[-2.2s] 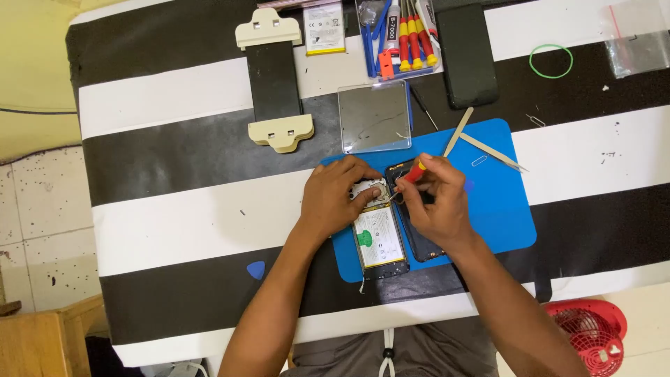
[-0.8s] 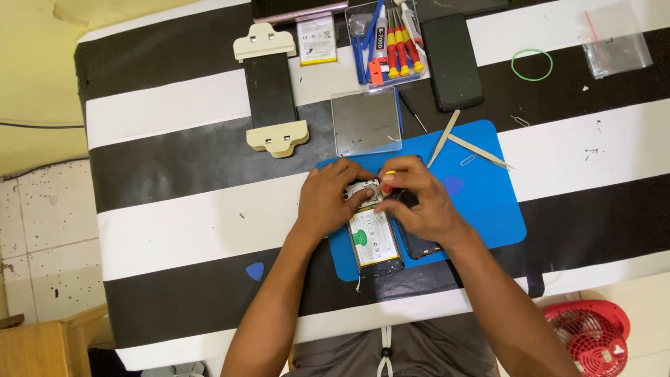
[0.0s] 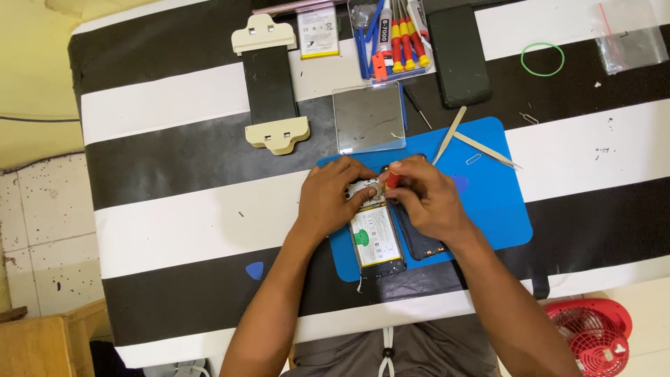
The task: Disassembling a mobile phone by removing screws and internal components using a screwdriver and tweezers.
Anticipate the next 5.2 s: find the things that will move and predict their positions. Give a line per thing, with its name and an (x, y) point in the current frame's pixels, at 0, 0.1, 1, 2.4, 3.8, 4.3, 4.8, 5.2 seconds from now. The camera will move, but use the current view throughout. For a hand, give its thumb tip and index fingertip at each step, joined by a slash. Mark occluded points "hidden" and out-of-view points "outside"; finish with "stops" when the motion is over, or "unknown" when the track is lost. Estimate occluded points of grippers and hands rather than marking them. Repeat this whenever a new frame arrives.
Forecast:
red and yellow screwdriver: (392, 183) (391, 183) (393, 181) (384, 182) (376, 185) (375, 186) (365, 192) (352, 195)
left hand: (376, 190)/(373, 177) (375, 191)/(372, 177) (374, 191)/(374, 177) (360, 193)/(368, 177) stops
right hand: (392, 189)/(392, 162) (388, 189)/(385, 163) (391, 191)/(403, 159) (378, 192)/(397, 154) (372, 194)/(390, 163) (369, 197)/(384, 168) (359, 202)/(360, 179) (355, 206)/(349, 194)

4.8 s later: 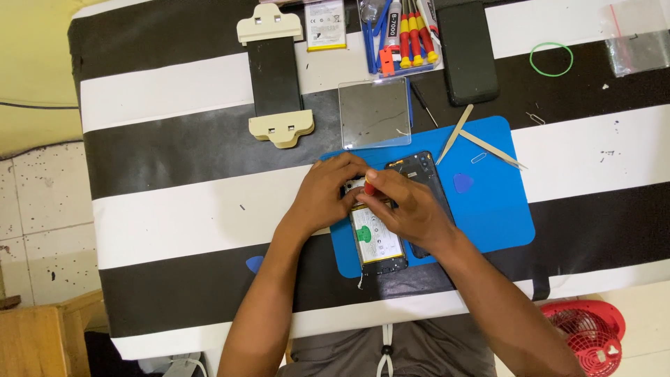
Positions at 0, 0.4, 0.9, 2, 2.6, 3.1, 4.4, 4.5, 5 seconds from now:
red and yellow screwdriver: (370, 187) (356, 191) (369, 185) (372, 187) (364, 188) (370, 195) (367, 192) (366, 192) (372, 197)
left hand: (363, 191)/(372, 176) (363, 192)/(376, 176) (364, 190)/(371, 177) (364, 190)/(371, 179) (369, 192)/(374, 187) (374, 208)/(370, 186) (375, 203)/(382, 177) (375, 215)/(387, 165) (373, 202)/(374, 186)
right hand: (363, 198)/(366, 174) (359, 202)/(354, 190) (374, 195)/(373, 171) (361, 201)/(371, 170) (375, 219)/(361, 181) stops

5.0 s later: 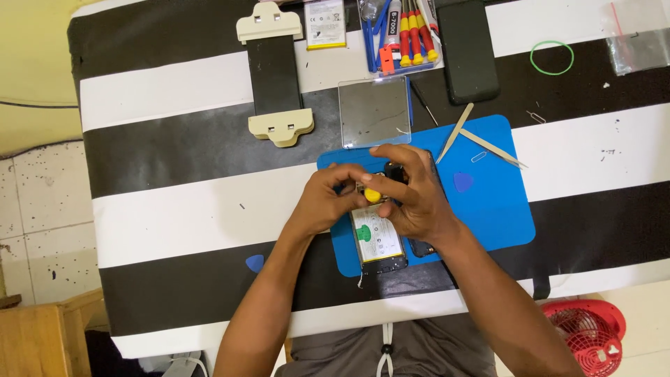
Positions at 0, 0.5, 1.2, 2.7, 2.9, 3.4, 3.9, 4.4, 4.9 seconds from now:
red and yellow screwdriver: (372, 196) (373, 187) (335, 151) (354, 155) (349, 152) (352, 155) stops
metal tweezers: (492, 149) (492, 149) (487, 144) (433, 189) (424, 186) (420, 180) (417, 170) (417, 165) (411, 192)
left hand: (373, 201)/(374, 185) (376, 198)/(373, 184) (333, 154)/(321, 116) (353, 166)/(333, 118) (351, 163)/(333, 119) (353, 166)/(344, 125) (355, 167)/(347, 127) (355, 166)/(350, 128) (355, 166)/(352, 129)
right hand: (377, 220)/(360, 180) (369, 192)/(372, 172) (492, 144)/(496, 129) (428, 194)/(444, 152) (412, 188)/(428, 175) (414, 178)/(427, 175) (410, 169)/(422, 162) (412, 167)/(424, 155) (398, 191)/(411, 187)

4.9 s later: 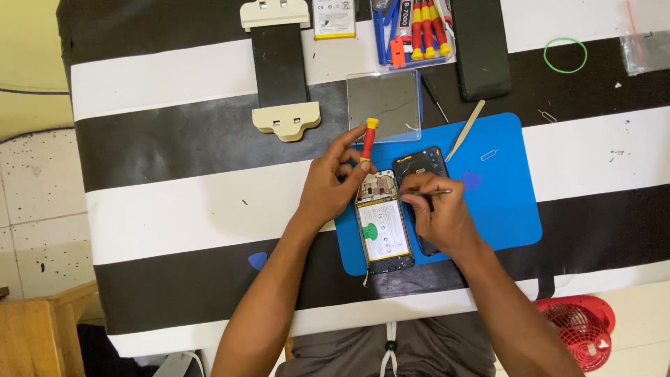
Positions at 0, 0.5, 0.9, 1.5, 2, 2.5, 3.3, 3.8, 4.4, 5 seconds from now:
metal tweezers: (424, 193) (422, 198) (422, 199) (424, 188) (433, 189) (428, 182) (433, 175) (430, 178) (406, 191) (411, 196)
right hand: (409, 190)/(422, 187) (407, 191)/(422, 192) (406, 193)/(420, 194) (409, 186)/(422, 185) (417, 184)/(432, 186) (412, 178)/(427, 179) (418, 172)/(432, 170) (414, 177)/(430, 174) (388, 189)/(407, 182) (392, 191)/(407, 189)

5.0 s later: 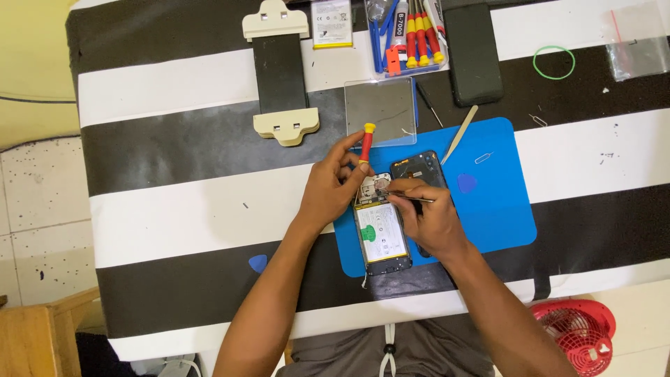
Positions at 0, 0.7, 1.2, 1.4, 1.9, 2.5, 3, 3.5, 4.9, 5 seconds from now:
red and yellow screwdriver: (364, 159) (366, 159) (361, 156) (359, 155) (362, 156) (359, 155) (357, 154) (354, 151) (348, 146) (348, 146)
metal tweezers: (407, 197) (405, 197) (405, 197) (406, 197) (399, 198) (397, 196) (491, 212) (493, 207) (429, 173) (429, 173)
thin silver metal bracket: hidden hidden (373, 200) (373, 200) (372, 198) (373, 196) (434, 203) (429, 212) stops
left hand: (365, 166)/(363, 132) (366, 166)/(363, 133) (361, 164)/(358, 131) (361, 162)/(356, 131) (363, 164)/(358, 130) (360, 163)/(355, 130) (359, 161)/(352, 129) (355, 159)/(350, 128) (347, 153)/(341, 124) (347, 153)/(341, 124)
right hand: (388, 192)/(403, 190) (387, 194)/(403, 192) (388, 192)/(403, 191) (387, 192)/(402, 189) (383, 194)/(394, 201) (388, 195)/(397, 205) (476, 204)/(503, 206) (485, 200)/(505, 199) (417, 171)/(427, 168) (418, 170)/(426, 169)

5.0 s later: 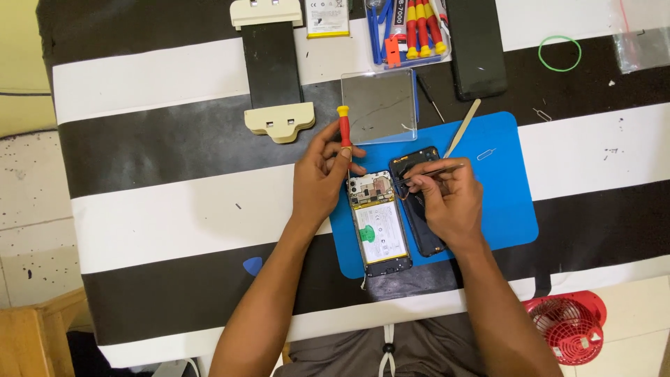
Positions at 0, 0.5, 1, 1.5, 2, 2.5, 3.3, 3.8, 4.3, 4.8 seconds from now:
metal tweezers: (431, 173) (462, 167) (475, 164) (471, 166) (480, 165) (410, 184) (407, 184) (476, 198) (487, 193) (465, 174)
right hand: (419, 169)/(428, 168) (449, 161)/(460, 160) (470, 158)/(479, 155) (462, 161)/(472, 160) (475, 161)/(482, 159) (398, 184)/(412, 177) (393, 185)/(405, 179) (462, 193)/(477, 193) (476, 188)/(495, 182) (454, 180)/(478, 151)

